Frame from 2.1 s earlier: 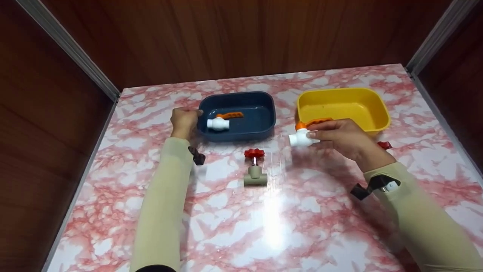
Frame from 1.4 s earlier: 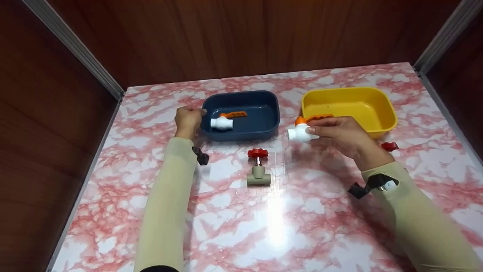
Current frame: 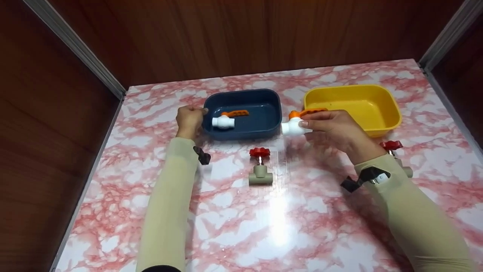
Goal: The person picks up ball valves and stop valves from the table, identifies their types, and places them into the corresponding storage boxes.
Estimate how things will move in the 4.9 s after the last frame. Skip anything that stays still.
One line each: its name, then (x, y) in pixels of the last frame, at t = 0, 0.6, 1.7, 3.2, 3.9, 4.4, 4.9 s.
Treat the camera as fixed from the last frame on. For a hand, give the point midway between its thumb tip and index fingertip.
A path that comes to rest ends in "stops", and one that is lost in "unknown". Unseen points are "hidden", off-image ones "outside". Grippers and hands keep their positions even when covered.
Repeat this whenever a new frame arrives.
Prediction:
white ball valve with orange handle: (295, 125) (293, 124) (285, 122) (277, 121) (272, 120) stops
right hand: (303, 118) (300, 117) (292, 115) (283, 115) (279, 113) (277, 113) (274, 112)

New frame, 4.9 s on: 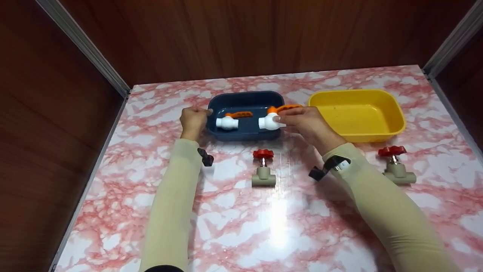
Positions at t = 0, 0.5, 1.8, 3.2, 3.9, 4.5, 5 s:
white ball valve with orange handle: (272, 121) (269, 120) (260, 118) (256, 119) stops
right hand: (278, 114) (275, 113) (265, 112) (260, 114) (259, 115) (262, 114) (266, 113)

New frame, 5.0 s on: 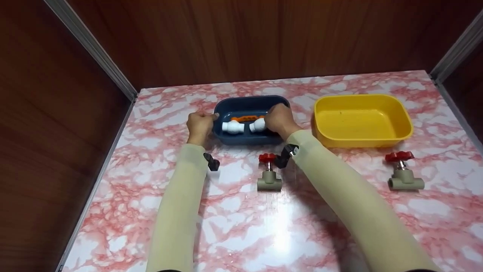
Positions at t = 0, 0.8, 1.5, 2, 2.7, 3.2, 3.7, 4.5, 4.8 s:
left hand: (220, 115) (219, 115) (220, 115) (220, 113) (227, 105) (248, 114) (268, 149) (272, 171) (275, 173)
right hand: (272, 117) (273, 120) (271, 113) (280, 106) (300, 101) (324, 98) (368, 93) (416, 107) (414, 110)

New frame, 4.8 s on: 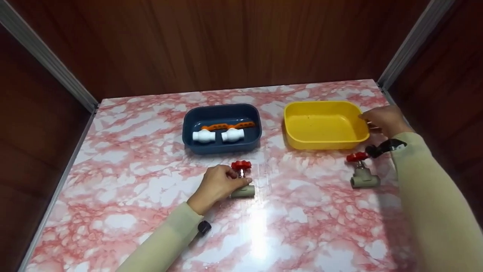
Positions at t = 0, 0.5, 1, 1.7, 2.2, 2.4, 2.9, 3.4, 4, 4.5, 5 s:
gray stop valve with red handwheel: (242, 183) (242, 182) (243, 181) (250, 179) (252, 173) (253, 170) (258, 164) (263, 152) (271, 146) (276, 142) (280, 137)
left hand: (248, 179) (246, 181) (249, 178) (255, 173) (257, 167) (259, 165) (263, 160) (269, 147) (277, 140) (282, 136) (286, 132)

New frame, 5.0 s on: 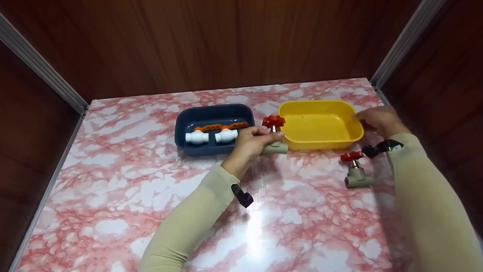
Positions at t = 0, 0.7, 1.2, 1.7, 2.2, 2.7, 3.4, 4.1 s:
gray stop valve with red handwheel: (274, 138) (283, 130) (286, 128) (292, 125) (297, 123) (299, 121) (300, 121) (305, 121)
left hand: (280, 133) (290, 125) (293, 122) (300, 120) (304, 117) (306, 116) (307, 116) (312, 115)

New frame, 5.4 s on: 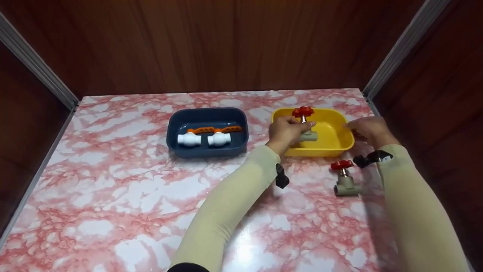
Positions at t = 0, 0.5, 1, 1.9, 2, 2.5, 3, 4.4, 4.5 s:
gray stop valve with red handwheel: (304, 127) (307, 126) (303, 125) (302, 132) (300, 133) (299, 133) (299, 132) (293, 135) (293, 135)
left hand: (311, 123) (314, 122) (310, 122) (310, 128) (310, 127) (309, 129) (308, 131) (279, 122) (277, 125)

